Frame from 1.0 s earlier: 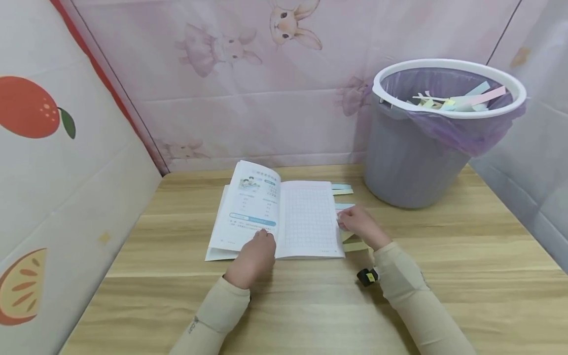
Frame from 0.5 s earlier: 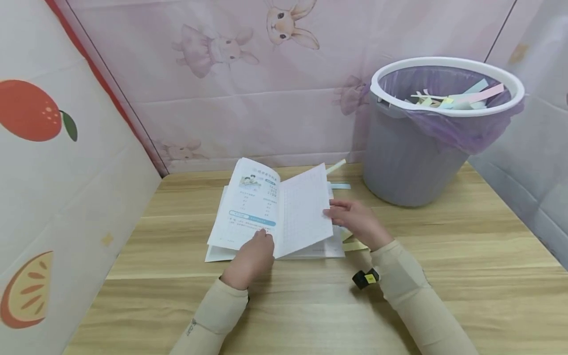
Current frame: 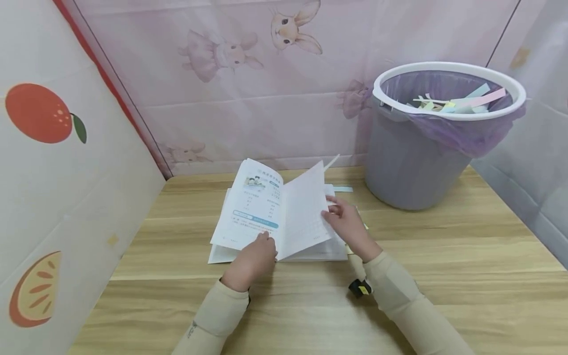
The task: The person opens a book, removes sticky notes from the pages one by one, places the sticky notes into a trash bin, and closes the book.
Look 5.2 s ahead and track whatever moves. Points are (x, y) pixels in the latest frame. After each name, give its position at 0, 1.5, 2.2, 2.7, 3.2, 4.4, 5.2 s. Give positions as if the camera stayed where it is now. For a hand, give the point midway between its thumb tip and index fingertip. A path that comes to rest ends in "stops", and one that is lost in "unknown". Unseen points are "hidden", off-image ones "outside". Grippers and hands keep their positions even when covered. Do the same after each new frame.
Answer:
pale yellow sticky strip: (332, 162) (344, 196) (344, 196) (344, 196) (344, 196) (334, 193) (335, 177)
left hand: (270, 250) (273, 268) (281, 257) (273, 244) stops
right hand: (318, 204) (286, 209) (256, 228) (276, 231) (317, 250) (330, 192) (335, 178)

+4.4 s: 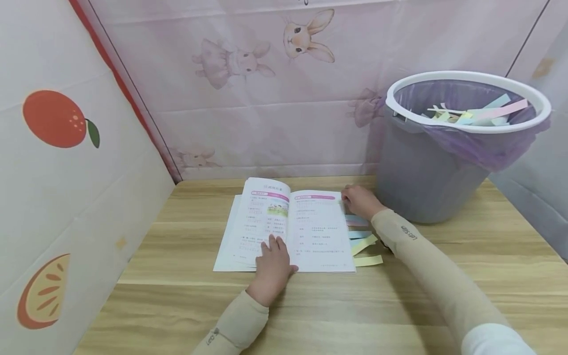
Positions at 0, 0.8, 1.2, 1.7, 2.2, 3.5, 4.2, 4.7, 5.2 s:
pale yellow sticky strip: (343, 201) (345, 186) (424, 110) (448, 116) hidden hidden hidden hidden hidden
right hand: (340, 200) (345, 186) (417, 109) (457, 107) (383, 170) (349, 232) (344, 227) (339, 223) (342, 222)

